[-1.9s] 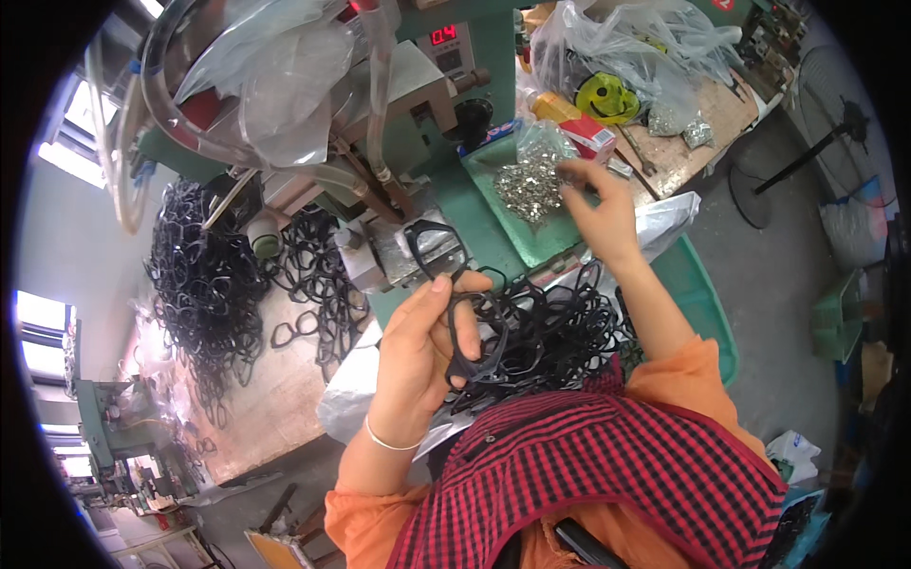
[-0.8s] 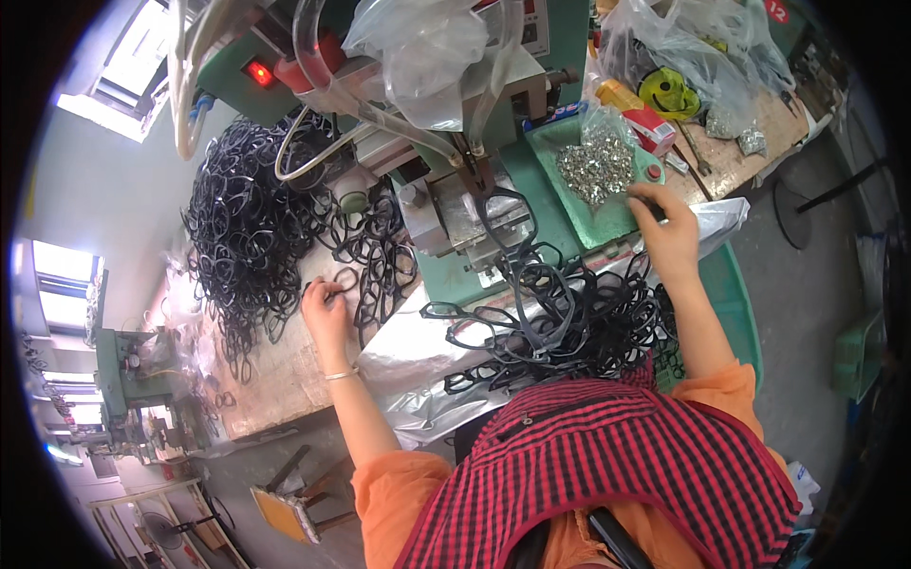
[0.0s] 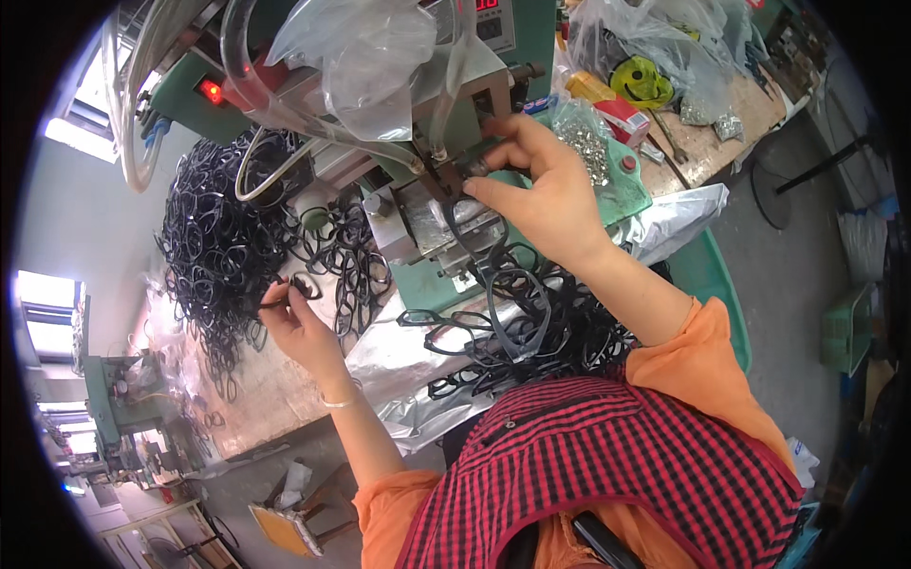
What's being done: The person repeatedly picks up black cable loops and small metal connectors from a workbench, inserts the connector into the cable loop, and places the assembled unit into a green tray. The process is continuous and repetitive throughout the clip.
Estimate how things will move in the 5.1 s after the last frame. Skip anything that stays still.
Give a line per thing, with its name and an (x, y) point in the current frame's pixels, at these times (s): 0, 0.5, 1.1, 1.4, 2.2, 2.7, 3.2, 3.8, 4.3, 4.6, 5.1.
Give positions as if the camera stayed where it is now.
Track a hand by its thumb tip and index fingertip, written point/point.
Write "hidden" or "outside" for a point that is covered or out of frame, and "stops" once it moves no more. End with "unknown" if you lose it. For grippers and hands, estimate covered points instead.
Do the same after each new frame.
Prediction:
black eyeglass frame: (289, 293) (267, 245) (493, 268) (491, 271) (495, 269) (495, 269) hidden hidden hidden hidden hidden
black eyeglass frame: hidden hidden hidden hidden (297, 280) (322, 276) (220, 215) (496, 264) stops
left hand: (288, 290)/(284, 286) (303, 254)/(268, 246) (487, 274)/(491, 275) (476, 339)/(482, 323) (307, 304)/(303, 295) (326, 283)/(323, 280) (226, 234)/(220, 216) (485, 284)/(495, 274) (315, 367)/(295, 355) (273, 323)/(273, 329) (266, 305)/(235, 282)
right hand: (474, 190)/(479, 136) (462, 209)/(460, 143) (593, 201)/(595, 194) (588, 197)/(591, 190) (641, 211)/(643, 201) (470, 188)/(476, 137) (453, 198)/(464, 130) (590, 204)/(592, 195) (587, 196)/(591, 192) (588, 187)/(590, 175) (578, 207)/(573, 192)

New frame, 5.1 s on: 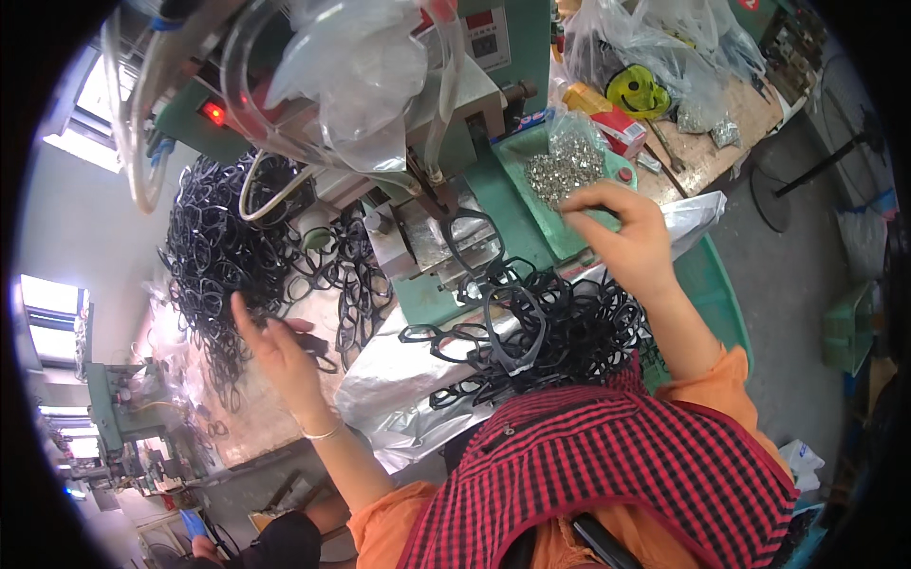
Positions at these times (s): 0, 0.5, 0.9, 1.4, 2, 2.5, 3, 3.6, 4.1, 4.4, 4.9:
black eyeglass frame: (296, 339) (307, 307) (345, 298) (256, 222) (501, 286) (493, 276) (487, 285) (487, 285) (487, 285) hidden hidden
black eyeglass frame: hidden hidden hidden hidden hidden hidden hidden (286, 275) (250, 312) (321, 274) (486, 285)
left hand: (271, 319)/(240, 296) (305, 304)/(305, 286) (346, 305)/(343, 275) (286, 230)/(251, 226) (494, 287)/(490, 292) (496, 337)/(500, 322) (202, 301)/(193, 294) (272, 259)/(266, 252) (256, 322)/(246, 295) (334, 275)/(313, 277) (487, 298)/(492, 289)
right hand: (574, 221)/(569, 207) (481, 189)/(480, 158) (470, 207)/(467, 174) (451, 211)/(456, 141) (609, 185)/(601, 169) (602, 211)/(607, 205) (591, 193)/(587, 181) (549, 215)/(542, 203) (457, 208)/(458, 153) (470, 236)/(456, 170) (579, 217)/(585, 212)

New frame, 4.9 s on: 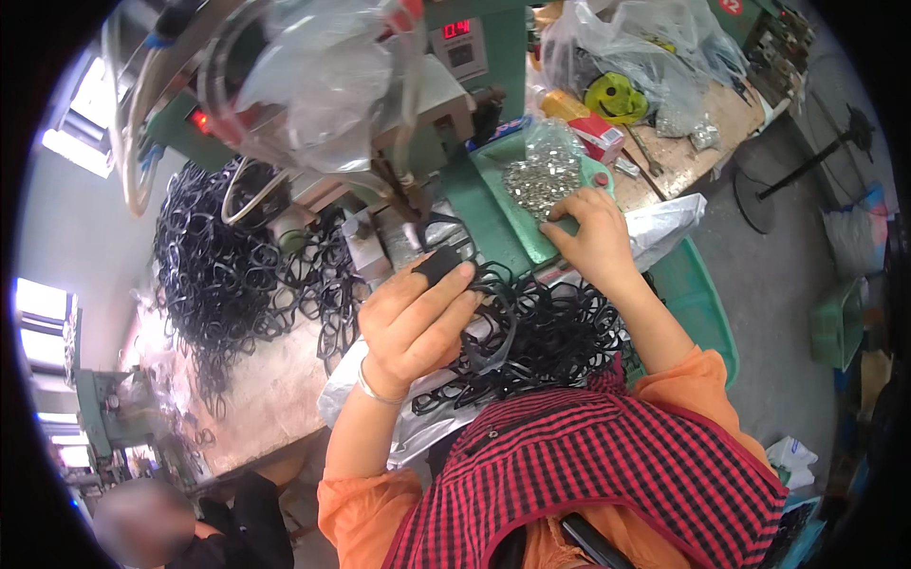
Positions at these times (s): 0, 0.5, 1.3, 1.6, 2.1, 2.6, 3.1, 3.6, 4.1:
black eyeglass frame: hidden hidden (259, 281) (270, 294) (254, 282) (225, 242) (467, 306) (471, 289) (517, 272)
left hand: (467, 302)/(471, 293) (225, 399)/(208, 393) (286, 286)/(280, 289) (272, 291)/(288, 297) (235, 257)/(254, 256) (227, 228)/(242, 198) (440, 282)/(493, 293) (449, 260)/(499, 269) (306, 364)/(297, 357)
right hand: (559, 224)/(565, 218) (571, 201)/(569, 191) (539, 231)/(537, 214) (450, 213)/(451, 172) (422, 217)/(425, 161) (426, 222)/(436, 164) (561, 224)/(547, 208) (569, 226)/(577, 216) (596, 214)/(596, 210)

